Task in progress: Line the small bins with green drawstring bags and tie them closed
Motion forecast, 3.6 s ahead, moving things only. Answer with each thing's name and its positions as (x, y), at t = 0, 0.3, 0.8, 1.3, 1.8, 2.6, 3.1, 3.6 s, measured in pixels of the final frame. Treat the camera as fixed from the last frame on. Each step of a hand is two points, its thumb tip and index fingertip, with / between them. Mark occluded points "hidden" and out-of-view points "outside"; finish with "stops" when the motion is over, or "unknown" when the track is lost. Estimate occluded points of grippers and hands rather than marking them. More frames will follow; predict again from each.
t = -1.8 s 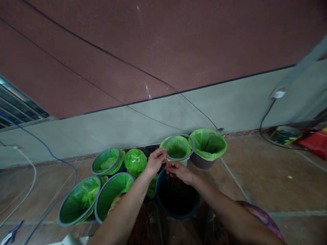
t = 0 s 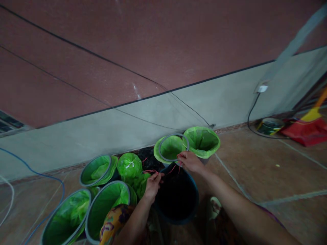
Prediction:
black trash bag with red drawstring: (174, 194) (175, 194) (174, 195) (174, 198) (173, 199) (176, 202) (176, 201) (176, 195)
left hand: (163, 174)/(164, 176) (164, 172)/(166, 177) (170, 170)/(171, 176) (175, 177)/(175, 184) (169, 172)/(171, 175) (166, 179)/(168, 175) (165, 175)/(169, 177) (164, 180)/(165, 185)
right hand: (179, 158)/(179, 162) (175, 157)/(173, 158) (166, 175)/(167, 179) (167, 161)/(170, 166) (173, 173)/(175, 180) (171, 175)/(170, 181) (171, 178)/(168, 179) (182, 166)/(181, 169)

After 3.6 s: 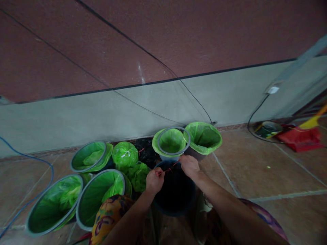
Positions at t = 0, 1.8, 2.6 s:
left hand: (162, 173)/(163, 178) (165, 167)/(165, 171) (166, 172)/(170, 172)
right hand: (182, 161)/(180, 163) (169, 172)/(165, 174) (170, 171)/(170, 170)

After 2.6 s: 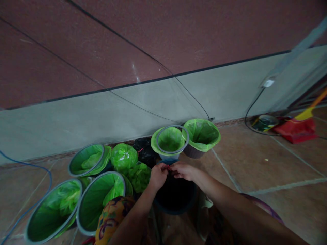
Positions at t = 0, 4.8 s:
black trash bag with red drawstring: (174, 191) (134, 143)
green drawstring bag: (139, 176) (134, 168)
left hand: (166, 172)/(170, 171) (132, 159)/(133, 155)
right hand: (170, 170)/(170, 169) (141, 152)/(141, 154)

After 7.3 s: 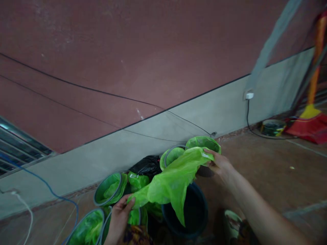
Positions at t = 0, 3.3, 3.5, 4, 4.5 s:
green drawstring bag: (173, 181) (167, 216) (166, 216) (169, 211) (171, 207)
left hand: (137, 199)/(136, 197) (153, 193)/(151, 190) (150, 197)/(147, 195) (135, 209)/(134, 202) (148, 224)/(141, 203)
right hand: (202, 150)/(204, 151) (173, 218)/(173, 212) (178, 199)/(178, 199) (195, 177)/(192, 178) (193, 171)/(195, 175)

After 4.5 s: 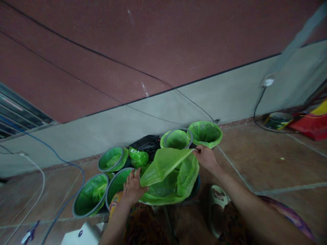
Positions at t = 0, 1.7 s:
green drawstring bag: (170, 177) (185, 181)
left hand: (148, 188)/(143, 172) (180, 166)/(181, 168)
right hand: (194, 150)/(194, 154) (186, 154)/(185, 155)

